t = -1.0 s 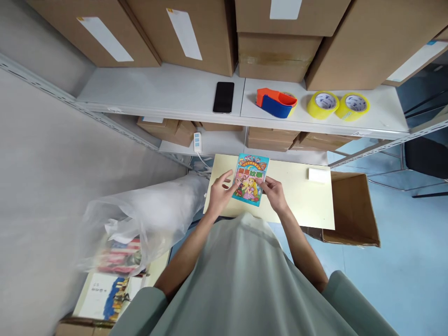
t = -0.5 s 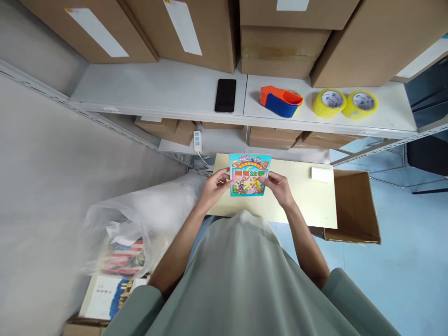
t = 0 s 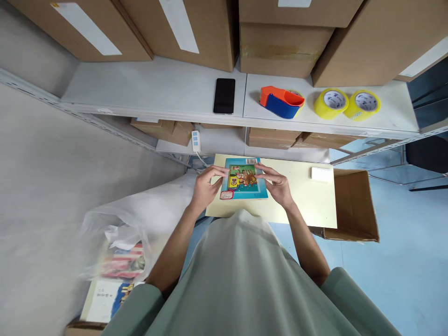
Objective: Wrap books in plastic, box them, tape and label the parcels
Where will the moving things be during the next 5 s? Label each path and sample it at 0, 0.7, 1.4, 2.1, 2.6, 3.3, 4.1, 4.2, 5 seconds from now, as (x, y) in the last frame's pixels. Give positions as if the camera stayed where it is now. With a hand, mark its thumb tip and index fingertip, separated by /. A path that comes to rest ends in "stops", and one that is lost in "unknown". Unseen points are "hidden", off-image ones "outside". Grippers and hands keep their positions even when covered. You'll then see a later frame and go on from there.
turquoise children's book: (244, 178) (249, 175) (263, 182) (262, 180) (241, 190) (245, 193) (250, 190) (249, 184) (242, 188)
left hand: (227, 175)/(226, 179) (215, 112)/(217, 101) (226, 84)/(228, 84) (237, 179)/(240, 177) (227, 202)/(225, 195) (221, 196)/(226, 197) (233, 195)/(229, 192) (233, 193)/(227, 195) (228, 183)/(231, 186)
right hand: (259, 178)/(253, 178) (262, 178)/(257, 174) (276, 188)/(271, 183) (273, 194)/(269, 188) (255, 195)/(254, 184) (263, 196)/(259, 196) (269, 197)/(266, 193) (269, 196)/(267, 196) (264, 190)/(257, 192)

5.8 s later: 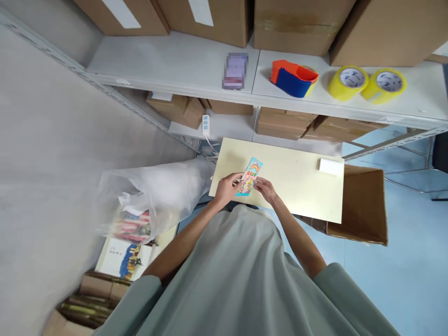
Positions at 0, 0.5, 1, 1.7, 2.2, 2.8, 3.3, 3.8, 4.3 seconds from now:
turquoise children's book: (249, 176) (236, 158) stops
translucent plastic wrapping sheet: hidden hidden hidden hidden hidden (102, 225) (85, 215) (108, 193) (140, 188)
large clear bag of plastic sheets: (158, 194) (158, 194) (158, 194) (158, 194) (157, 199) (124, 205) (133, 212) (138, 208) (154, 201)
left hand: (243, 182)/(245, 175) (221, 167)/(223, 157) (211, 185)/(214, 177) (139, 211)/(143, 202) (138, 209)/(148, 202) (88, 231)/(103, 226) (67, 223)/(75, 217) (51, 217)/(72, 209) (95, 206)/(101, 198)
right hand: (253, 181)/(254, 179) (246, 163)/(249, 162) (238, 176)/(242, 174) (164, 205)/(176, 198) (120, 229)/(139, 219) (107, 230)/(97, 220) (91, 210)/(97, 205) (101, 190)/(123, 190) (126, 189)/(152, 181)

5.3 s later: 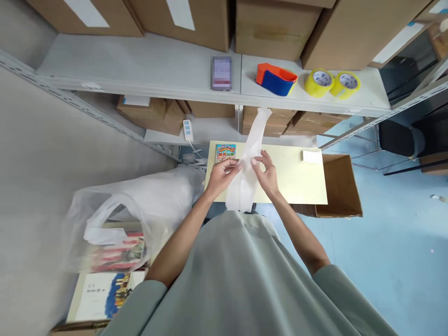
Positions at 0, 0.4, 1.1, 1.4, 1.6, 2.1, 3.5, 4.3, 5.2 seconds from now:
translucent plastic wrapping sheet: (248, 166) (259, 155) (262, 169) (256, 163) (252, 161) (264, 179) (263, 183) (260, 178) (260, 182)
left hand: (244, 166)/(239, 168) (264, 156)/(256, 160) (261, 158)/(253, 162) (270, 161)/(262, 166) (269, 164)/(261, 166) (268, 177)/(269, 174) (245, 164)/(242, 164) (263, 173)/(256, 162) (266, 188)/(252, 169)
right hand: (255, 158)/(251, 161) (283, 151)/(280, 156) (291, 156)/(291, 159) (263, 178)/(267, 166) (271, 173)/(268, 172) (291, 169)/(285, 171) (293, 166)/(294, 167) (269, 172)/(266, 167) (266, 176)/(271, 167)

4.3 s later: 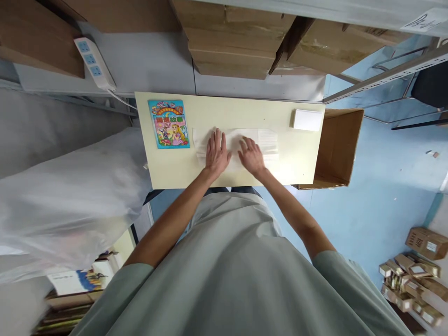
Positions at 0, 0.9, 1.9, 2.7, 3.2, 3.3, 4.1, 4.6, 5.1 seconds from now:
turquoise children's book: (169, 124) (169, 124) (169, 124) (169, 124) (169, 124) (169, 124) (169, 127) (195, 143) (254, 154)
left hand: (232, 150)/(224, 132) (237, 170)/(218, 142) (222, 180)/(212, 146) (227, 170)/(208, 140) (225, 172)/(211, 139) (224, 170)/(210, 138) (160, 137)/(160, 140) (182, 152)/(184, 156) (245, 162)/(241, 164)
right hand: (241, 148)/(239, 138) (236, 154)/(246, 138) (243, 153)/(253, 138) (253, 150)/(266, 137) (255, 151)/(269, 137) (254, 150)/(268, 136) (178, 150)/(184, 138) (209, 152)/(212, 156) (263, 161)/(263, 167)

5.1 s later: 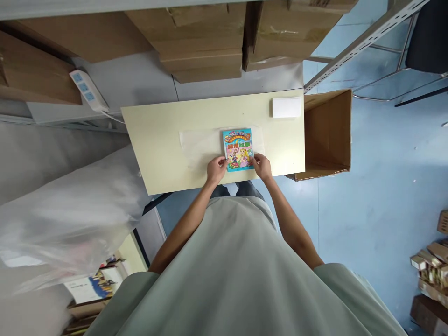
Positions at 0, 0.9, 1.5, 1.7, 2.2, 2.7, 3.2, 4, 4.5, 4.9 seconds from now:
turquoise children's book: (239, 149) (233, 147) (232, 147) (231, 148) (231, 144) (231, 146) (230, 146) (214, 149) (205, 153) (202, 152)
translucent plastic wrapping sheet: (214, 148) (217, 148) (215, 148) (212, 148) (212, 147) (212, 148) (210, 148) (198, 151) stops
left hand: (231, 158)/(228, 161) (225, 155)/(222, 157) (221, 158)/(219, 157) (222, 158)/(221, 153) (232, 158)/(227, 154) (241, 157)/(234, 156) (240, 159)/(234, 156) (220, 165)/(218, 165) (205, 172)/(211, 176) (194, 168)/(190, 167)
right hand: (248, 154)/(251, 161) (257, 152)/(258, 154) (254, 148)/(255, 153) (238, 151)/(239, 154) (235, 151)/(231, 152) (239, 130)/(242, 136) (236, 133)/(233, 128) (211, 136)/(210, 129) (190, 140)/(192, 134) (199, 144)/(198, 134)

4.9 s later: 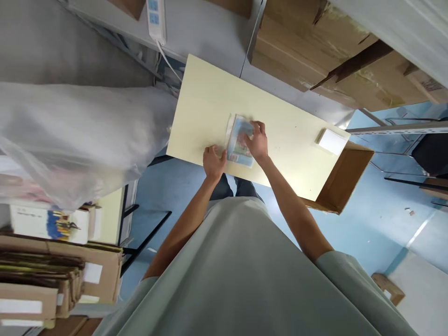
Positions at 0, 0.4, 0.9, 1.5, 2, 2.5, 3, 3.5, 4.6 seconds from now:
turquoise children's book: (242, 141) (245, 141) (231, 133) (202, 103) stops
translucent plastic wrapping sheet: (239, 140) (243, 141) (231, 134) (201, 103) stops
flattened cardboard box with white labels: (27, 304) (27, 304) (27, 304) (27, 304) (27, 304) (27, 304) (27, 304) (27, 304) (20, 326)
left hand: (225, 151)/(220, 148) (231, 143)/(228, 139) (215, 131)/(218, 130) (182, 101)/(188, 100) (167, 133)/(175, 127) (138, 213)/(147, 208) (70, 278)/(84, 267) (15, 330)/(25, 318) (51, 329)/(48, 311)
right hand: (244, 132)/(247, 123) (251, 153)/(256, 148) (238, 144)/(243, 140) (217, 118)/(217, 110) (209, 134)/(209, 132) (185, 194)/(192, 192) (116, 249)/(126, 242) (36, 318)/(54, 303) outside

